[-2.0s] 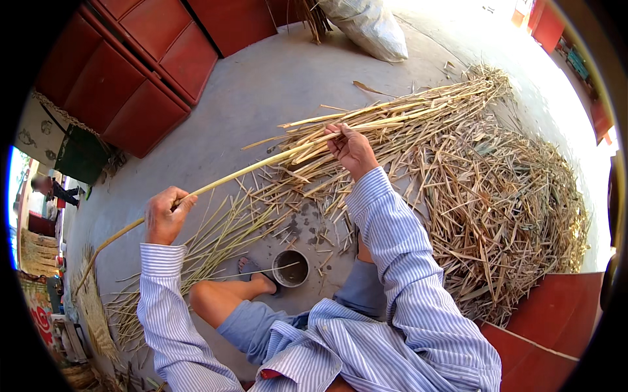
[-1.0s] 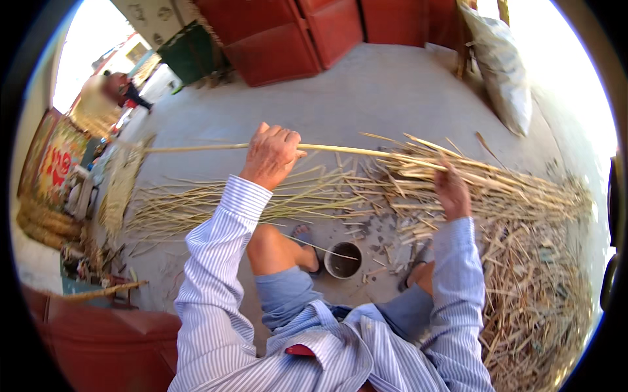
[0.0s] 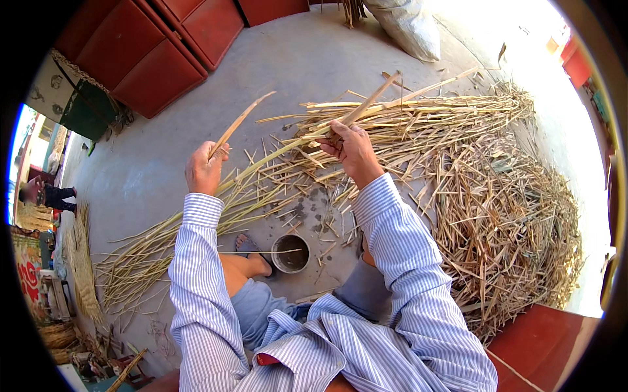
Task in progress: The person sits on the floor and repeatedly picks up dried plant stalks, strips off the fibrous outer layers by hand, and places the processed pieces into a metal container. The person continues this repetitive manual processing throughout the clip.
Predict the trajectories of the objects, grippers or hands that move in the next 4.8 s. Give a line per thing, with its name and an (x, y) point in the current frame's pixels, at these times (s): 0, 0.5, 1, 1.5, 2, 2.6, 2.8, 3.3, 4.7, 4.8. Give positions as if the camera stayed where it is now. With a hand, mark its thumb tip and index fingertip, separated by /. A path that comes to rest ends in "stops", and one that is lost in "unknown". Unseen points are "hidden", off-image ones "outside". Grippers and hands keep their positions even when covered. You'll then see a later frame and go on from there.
long dried plant stalk: (270, 159) (271, 151) (273, 149) (270, 155) (268, 153) (233, 160) (247, 162) (241, 176) (271, 161) (265, 167)
tan dried stalk sheath strip: (365, 104) (389, 105) (363, 102) (354, 103) (358, 107) (412, 131) hidden hidden hidden hidden
left hand: (229, 144)/(223, 144) (246, 170)/(240, 165) (253, 156)/(248, 163) (260, 160)/(255, 162) (261, 159)/(254, 160) (205, 188)/(196, 190) (218, 194)/(210, 194) (207, 202)/(204, 199) (242, 181)/(237, 182) (235, 184)/(231, 185)
right hand: (335, 121)/(328, 125) (360, 110)/(351, 116) (325, 117)/(317, 120) (326, 118)/(321, 120) (322, 119)/(317, 119) (390, 111)/(383, 116) (361, 117)/(358, 128) (325, 123)/(321, 132) (361, 109)/(356, 113) (375, 107)/(370, 114)

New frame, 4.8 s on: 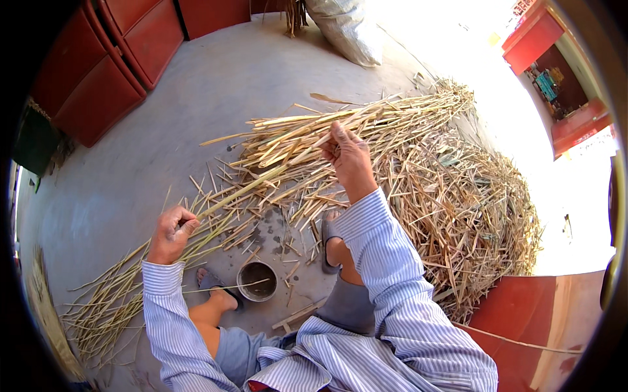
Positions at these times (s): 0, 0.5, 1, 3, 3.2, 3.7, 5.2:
long dried plant stalk: (226, 200) (232, 214) (234, 218) (145, 284) (137, 280) (152, 264) hidden
left hand: (194, 222)/(189, 223) (186, 242)/(183, 245) (176, 252)/(172, 255) (179, 253)/(171, 248) (186, 244)/(181, 235) (183, 244)/(181, 248) (210, 251)/(205, 238)
right hand: (338, 124)/(332, 131) (371, 132)/(356, 133) (410, 133)/(403, 138) (312, 149)/(311, 157) (228, 189)/(227, 196) (202, 212)/(203, 218) (318, 177)/(317, 184)

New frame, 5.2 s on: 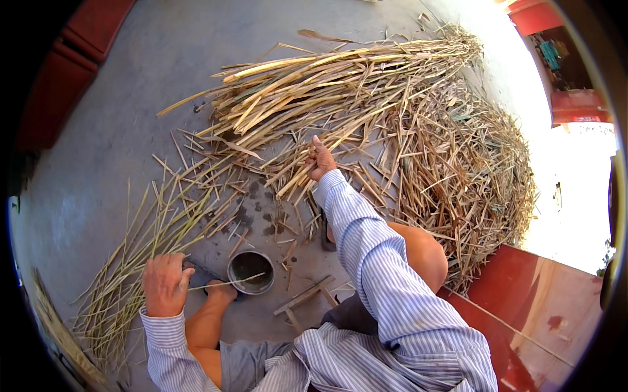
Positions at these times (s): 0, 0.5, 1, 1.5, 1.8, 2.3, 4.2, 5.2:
long dried plant stalk: hidden hidden (406, 109) (399, 130) (403, 121) (392, 110) (313, 117) (264, 132)
left hand: (191, 273)/(180, 257) (192, 265)/(180, 252) (193, 249)/(181, 242) (216, 238)/(192, 215) (190, 215)/(193, 219) (183, 232)/(176, 229) (181, 202)/(163, 215) (160, 212)/(144, 226)
right hand: (314, 136)/(313, 146) (317, 137)/(316, 149) (340, 138)/(341, 138) (286, 110)/(279, 123) (326, 109)/(312, 121) (358, 87)/(338, 93) (264, 127)/(256, 143) (310, 93)/(296, 96)

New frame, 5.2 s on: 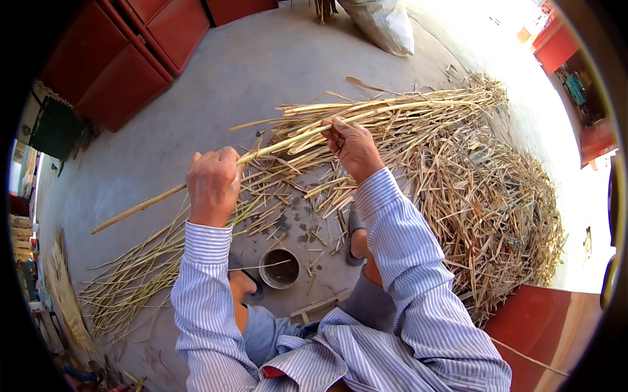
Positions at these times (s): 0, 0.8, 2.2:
long dried plant stalk: (309, 133) (298, 143) (300, 142)
left hand: (240, 163)/(229, 166) (269, 158)/(257, 155) (266, 164)/(256, 176)
right hand: (338, 118)/(329, 120) (307, 131)/(301, 132) (319, 126)/(310, 126)

